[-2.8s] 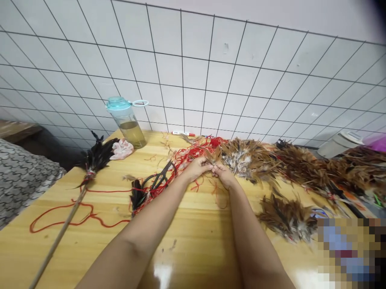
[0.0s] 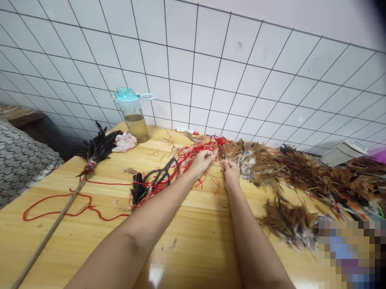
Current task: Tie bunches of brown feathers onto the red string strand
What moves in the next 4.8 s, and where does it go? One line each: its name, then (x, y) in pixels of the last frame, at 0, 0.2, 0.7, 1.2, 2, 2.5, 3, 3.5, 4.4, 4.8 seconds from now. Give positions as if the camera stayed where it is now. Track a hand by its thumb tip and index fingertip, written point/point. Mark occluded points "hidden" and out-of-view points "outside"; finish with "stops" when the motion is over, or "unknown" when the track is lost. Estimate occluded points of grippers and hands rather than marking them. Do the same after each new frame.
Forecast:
left hand: (216, 156)/(213, 159) (218, 158)/(216, 160) (224, 164)/(221, 165) (222, 166)/(219, 166) (222, 166)/(220, 165) (222, 166)/(223, 162) (221, 163)/(221, 162) (220, 161)/(219, 159) (224, 166)/(222, 167) (222, 165)/(219, 167)
right hand: (223, 159)/(220, 163) (221, 159)/(218, 163) (224, 165)/(223, 173) (221, 167)/(219, 172) (220, 167)/(219, 172) (222, 169)/(216, 171) (222, 167)/(218, 171) (221, 168)/(217, 172) (224, 167)/(220, 168) (220, 169)/(216, 168)

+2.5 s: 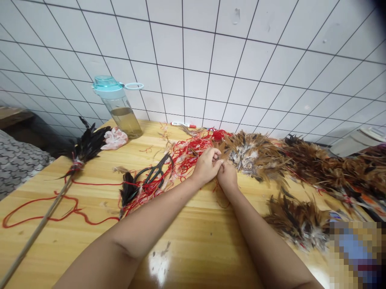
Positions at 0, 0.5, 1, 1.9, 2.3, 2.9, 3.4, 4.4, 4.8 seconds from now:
bunch of brown feathers: (224, 150) (221, 150) (219, 150) (221, 151) (219, 150) (221, 151) (232, 147) (237, 147) (228, 148)
left hand: (220, 161)/(221, 157) (219, 158)/(219, 156) (218, 155)/(217, 153) (222, 160)/(220, 161) (220, 159)/(217, 161) (219, 160)/(218, 162) (211, 155)/(214, 153) (227, 154)/(224, 156) (220, 159)/(217, 160)
right hand: (220, 163)/(215, 166) (221, 162)/(216, 166) (219, 162)/(216, 167) (223, 162)/(218, 163) (219, 163)/(214, 163) (218, 163)/(213, 163) (231, 155)/(228, 160) (237, 154)/(232, 158) (227, 158)/(223, 161)

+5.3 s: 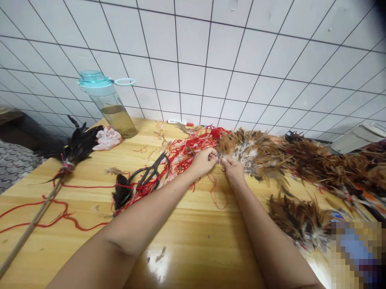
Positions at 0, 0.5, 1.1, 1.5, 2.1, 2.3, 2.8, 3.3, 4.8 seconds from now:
left hand: (216, 159)/(217, 158) (219, 163)/(217, 162) (216, 160)/(216, 159) (217, 160)/(218, 159) (221, 159)/(219, 158) (221, 164)/(220, 159) (219, 163)/(220, 161) (224, 161)/(218, 159) (220, 162)/(217, 162)
right hand: (222, 157)/(221, 164) (221, 159)/(222, 167) (220, 161)/(219, 167) (219, 160)/(218, 166) (221, 156)/(222, 162) (223, 155)/(222, 160) (220, 156)/(221, 163) (220, 158)/(221, 165) (215, 161)/(216, 168)

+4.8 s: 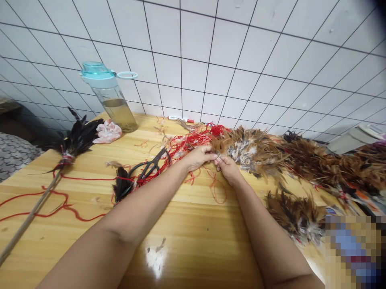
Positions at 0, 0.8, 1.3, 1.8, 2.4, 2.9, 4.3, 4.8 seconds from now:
bunch of brown feathers: (220, 146) (230, 141) (228, 142) (227, 143) (226, 143) (225, 143) hidden (226, 144)
left hand: (220, 158)/(218, 158) (210, 153)/(212, 153) (213, 152)/(211, 152) (218, 148)/(216, 150) (222, 151)/(218, 153) (220, 151)/(219, 152) (213, 157)/(214, 160) (218, 154)/(221, 156)
right hand: (215, 157)/(216, 165) (229, 148)/(227, 155) unknown

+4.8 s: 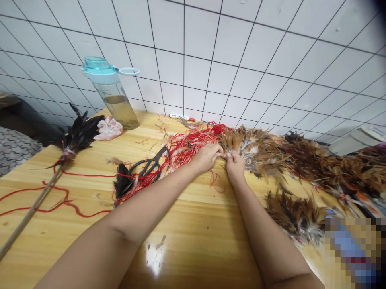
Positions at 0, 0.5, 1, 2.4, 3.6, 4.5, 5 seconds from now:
left hand: (219, 153)/(222, 155) (218, 152)/(221, 154) (217, 151)/(221, 154) (214, 157)/(215, 159) (222, 155)/(218, 155) (221, 152)/(220, 156) (220, 166)/(219, 167)
right hand: (228, 153)/(224, 158) (226, 153)/(222, 157) (224, 154)/(220, 157) (230, 150)/(227, 155) (220, 157)/(218, 160) (221, 154)/(220, 159) (235, 147)/(232, 153)

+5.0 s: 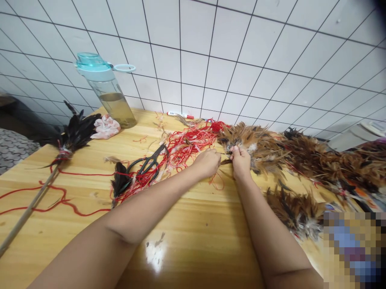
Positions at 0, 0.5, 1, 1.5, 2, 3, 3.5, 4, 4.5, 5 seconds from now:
bunch of brown feathers: (233, 138) (229, 140) (224, 141) (222, 142) (221, 142) (219, 142) (223, 140) (235, 137) (240, 137) (235, 137)
left hand: (219, 164)/(218, 165) (216, 144)/(215, 142) (219, 150)/(219, 148) (222, 153)/(218, 147) (222, 153)/(218, 154) (222, 153)/(218, 150) (223, 150)/(219, 149) (216, 149)/(217, 149) (229, 151)/(224, 150) (216, 150)/(211, 152)
right hand: (234, 144)/(231, 150) (227, 149)/(222, 153) (222, 151)/(219, 156) (217, 152)/(220, 159) (215, 154)/(216, 160) (214, 155)/(214, 158) (218, 152)/(218, 157) (237, 142)/(235, 149) (238, 142)/(234, 148) (233, 144)/(230, 151)

